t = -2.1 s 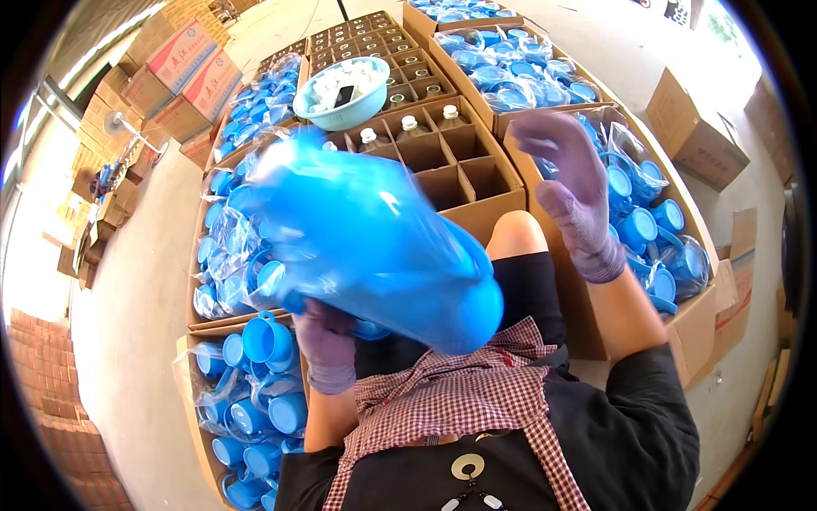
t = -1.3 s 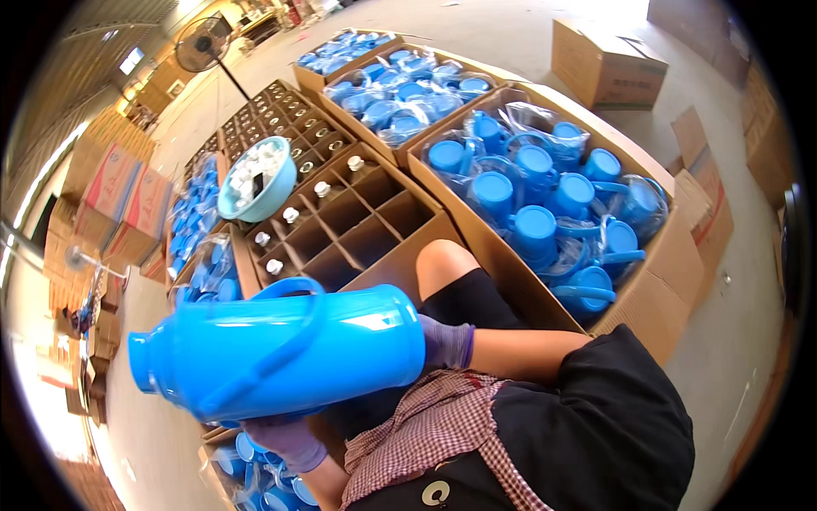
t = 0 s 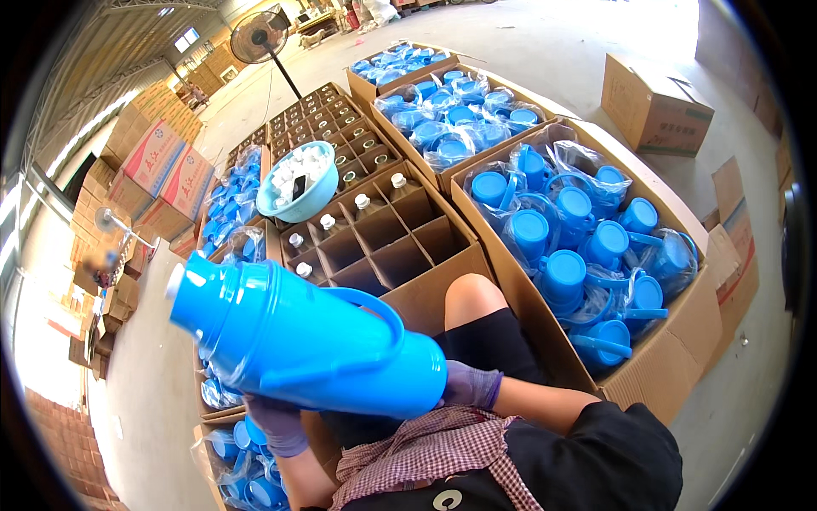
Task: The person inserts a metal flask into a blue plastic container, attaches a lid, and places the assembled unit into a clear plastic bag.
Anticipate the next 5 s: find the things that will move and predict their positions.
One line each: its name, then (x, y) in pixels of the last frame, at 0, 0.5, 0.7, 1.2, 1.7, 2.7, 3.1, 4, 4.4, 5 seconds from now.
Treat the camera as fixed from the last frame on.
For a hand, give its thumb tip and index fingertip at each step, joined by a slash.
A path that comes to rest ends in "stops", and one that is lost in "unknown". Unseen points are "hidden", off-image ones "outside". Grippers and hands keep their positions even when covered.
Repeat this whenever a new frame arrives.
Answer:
blue plastic thermos: (313, 342) (361, 360) (366, 348) (364, 367) stops
clear plastic bag: (581, 160) (581, 160) (591, 152) (346, 179) (287, 321) (372, 312) (352, 305) (296, 359) (231, 365) (265, 364)
left hand: (238, 379)/(250, 356) (390, 392)/(424, 363) (400, 383)/(424, 353) (299, 238)/(313, 227) (267, 311)/(273, 315) (318, 312)/(299, 310) (328, 323)/(291, 310) (349, 412)/(338, 404) (256, 382)/(243, 377) (246, 381)/(248, 368)
right hand: (418, 371)/(404, 376) (519, 135)/(528, 128) (559, 152)/(568, 141) (294, 282)/(280, 271) (272, 260)/(274, 292) (338, 303)/(359, 286) (320, 301)/(317, 301) (375, 320)/(367, 324) (307, 303)/(297, 302) (312, 297)/(301, 289)

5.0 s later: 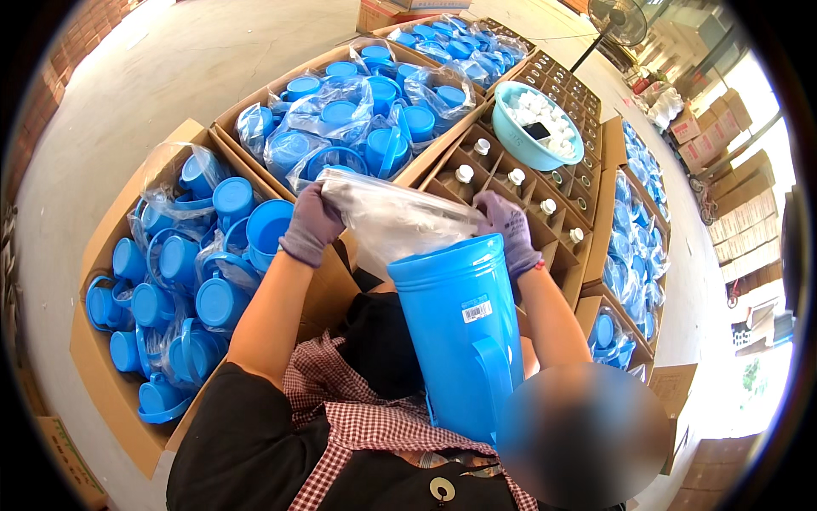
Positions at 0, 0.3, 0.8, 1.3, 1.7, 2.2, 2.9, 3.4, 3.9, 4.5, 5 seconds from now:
blue plastic thermos: (462, 335) (462, 335) (442, 335) (421, 354) (437, 340) (499, 343) (657, 397) (637, 372) (617, 372) (627, 375) (640, 374)
clear plastic bag: (402, 217) (401, 256) (445, 316) (382, 315) (409, 277) (520, 238) (670, 388) (635, 376) (612, 375) (621, 379) (630, 380)
left hand: (328, 174)/(347, 170) (360, 242)/(368, 256) (423, 427)/(439, 416) (419, 424)/(443, 412) (434, 339)/(436, 303) (536, 322)/(536, 288) (502, 384)/(528, 377) (454, 322)/(467, 305) (451, 317)/(464, 300) (458, 316)/(471, 301) (444, 310)/(458, 297)
right hand: (476, 220)/(480, 204) (493, 231)/(492, 229) (528, 388)/(520, 377) (494, 380)/(493, 360) (568, 392)/(531, 387) (563, 439)/(572, 371) (641, 433)/(661, 443) (658, 374)/(665, 348) (633, 373)/(636, 362) (633, 382)/(643, 375) (666, 362)/(672, 358)

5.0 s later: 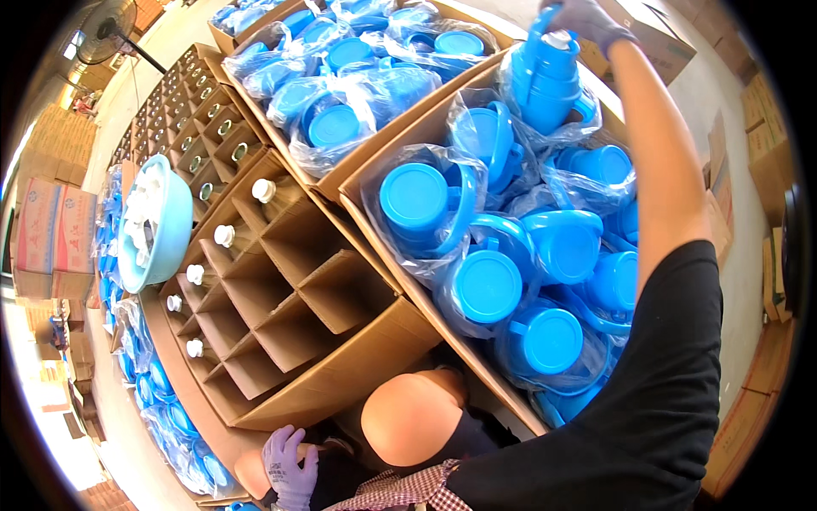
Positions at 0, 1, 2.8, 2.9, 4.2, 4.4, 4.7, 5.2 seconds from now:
blue plastic thermos: (546, 83) (526, 113) stops
clear plastic bag: (549, 115) (529, 145) hidden hidden hidden hidden hidden hidden
blue plastic cup cap: (566, 245) (566, 245) (646, 111) (643, 103) (624, 173) (611, 158) (603, 161) (603, 161)
right hand: (543, 30)/(540, 15) (581, 217)/(572, 190) (657, 129)/(653, 130) (647, 130)/(645, 128) (601, 198)/(647, 174) (604, 156)/(615, 143) (540, 134)/(546, 130) (552, 267)/(555, 211)

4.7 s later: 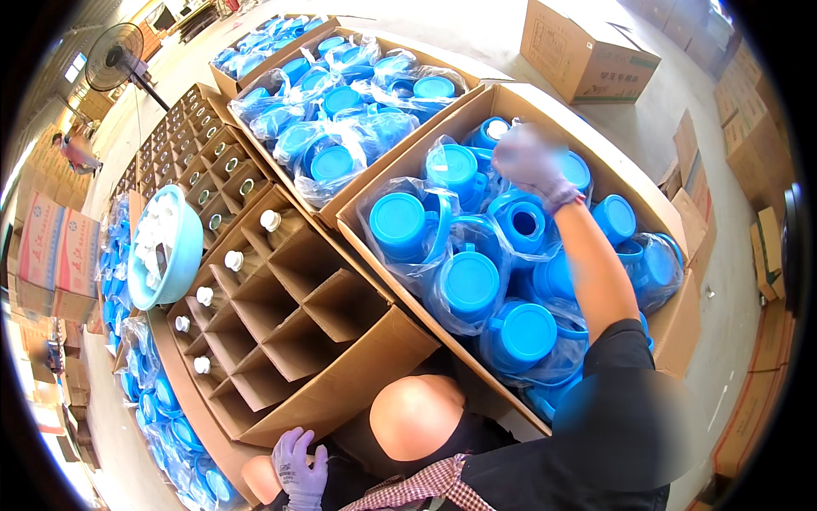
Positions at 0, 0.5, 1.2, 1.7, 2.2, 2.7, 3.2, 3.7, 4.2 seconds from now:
blue thermos body with handles: (520, 245) (520, 245) outside outside (355, 492) (334, 499) (319, 475) (321, 482) (331, 474)
blue thermos shoulder lid: (523, 222) (523, 222) hidden outside (269, 472) (252, 466) (230, 451) (227, 457) (230, 446)
clear plastic bag: (521, 253) (521, 253) outside outside outside (364, 510) stops
left hand: (322, 453)/(310, 437) (321, 461)/(305, 446) outside/(264, 507) outside outside/(254, 506) (229, 449)/(268, 426) outside/(261, 497) outside/(224, 466) outside/(231, 480)
right hand: (505, 158)/(511, 154) (526, 271)/(523, 221) unknown

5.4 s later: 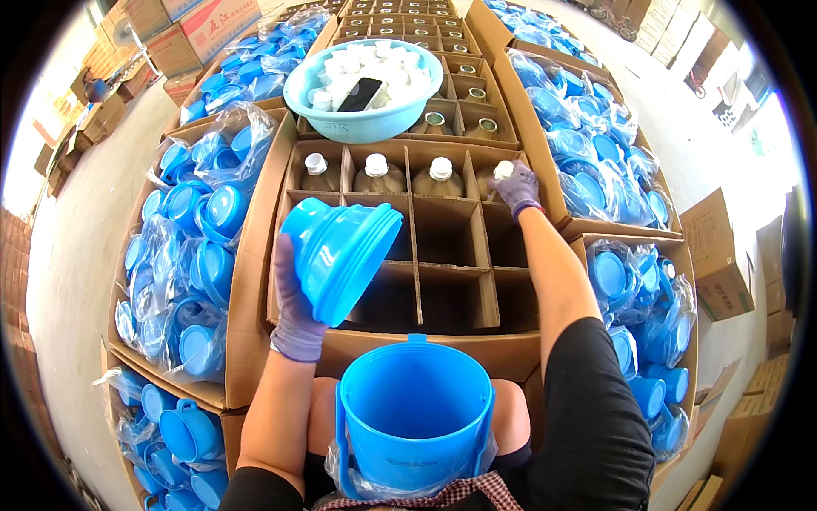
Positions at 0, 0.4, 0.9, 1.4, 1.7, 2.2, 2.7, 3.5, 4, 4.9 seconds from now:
blue thermos body with handles: (415, 422) (415, 422) (415, 422) (415, 422) (415, 422) (415, 422) (415, 422) (407, 466) (399, 445) (402, 447)
blue thermos shoulder lid: (338, 253) (324, 233) (255, 352) (393, 252) (431, 369) (416, 394) (424, 408) (417, 414) (408, 399) (427, 386)
silver flask liner with white stopper: (502, 181) (596, 123) (441, 244) (410, 398) hidden hidden hidden hidden hidden hidden
clear plastic bag: (408, 483) (408, 483) (408, 483) (408, 483) (408, 483) (408, 483) (408, 483) (406, 509) (403, 498) (405, 509)
left hand: (268, 236)/(329, 214) (211, 198)/(352, 148) (166, 305)/(240, 261) (290, 204)/(401, 190) (365, 336)/(460, 297) (379, 377)/(433, 304) (419, 443)/(388, 335) (351, 431)/(384, 337) (325, 326)/(391, 314) (339, 345)/(412, 333)
right hand: (490, 179)/(511, 165) (679, 26)/(661, 9) outside (409, 358)/(415, 324) (523, 436)/(511, 413) (419, 392)/(416, 330) (489, 383)/(408, 329) (472, 487)/(455, 457) (470, 485)/(474, 441) (407, 509)/(396, 465)

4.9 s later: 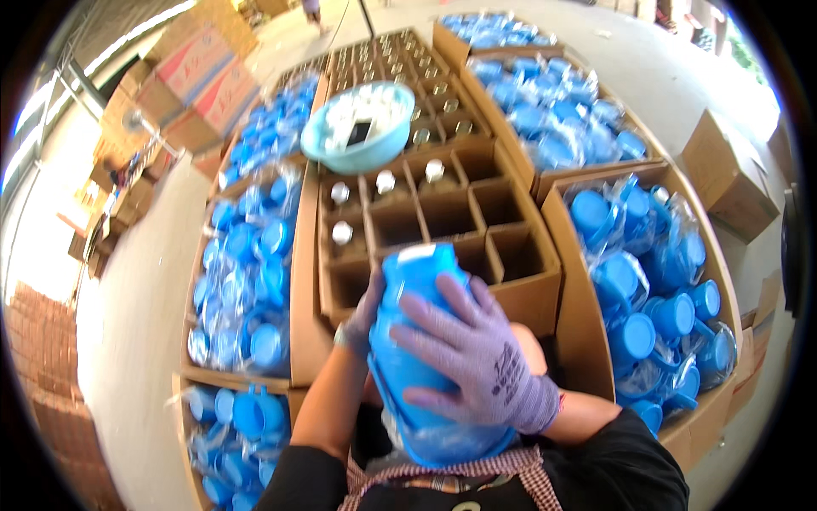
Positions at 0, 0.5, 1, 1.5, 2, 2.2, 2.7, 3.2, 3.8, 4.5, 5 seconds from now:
blue thermos body with handles: (440, 390) (446, 385) (442, 462) outside (400, 500) outside outside outside outside (344, 393) (354, 384)
blue thermos shoulder lid: (424, 287) (431, 283) (418, 484) (406, 492) (438, 418) outside (400, 486) (422, 468) outside (225, 374) (187, 341)
clear plastic bag: (447, 445) (442, 433) (435, 487) outside (399, 503) outside outside (430, 510) outside (377, 388) (430, 393)
left hand: (365, 273)/(421, 274) (390, 295)/(419, 292) (355, 372)/(394, 335) (391, 492)/(371, 400) (423, 493)/(391, 399) outside/(361, 421) (386, 504)/(381, 410) (419, 482)/(390, 394) outside/(352, 431) (254, 387)/(277, 361) (230, 414)/(249, 361)
right hand: (422, 387)/(401, 329) (420, 371)/(409, 324) (400, 468)/(360, 440) (390, 485)/(360, 441) (410, 414)/(424, 354) outside (395, 469)/(380, 442) (409, 460)/(387, 412) outside (489, 447)/(472, 456) (463, 367)/(456, 355)

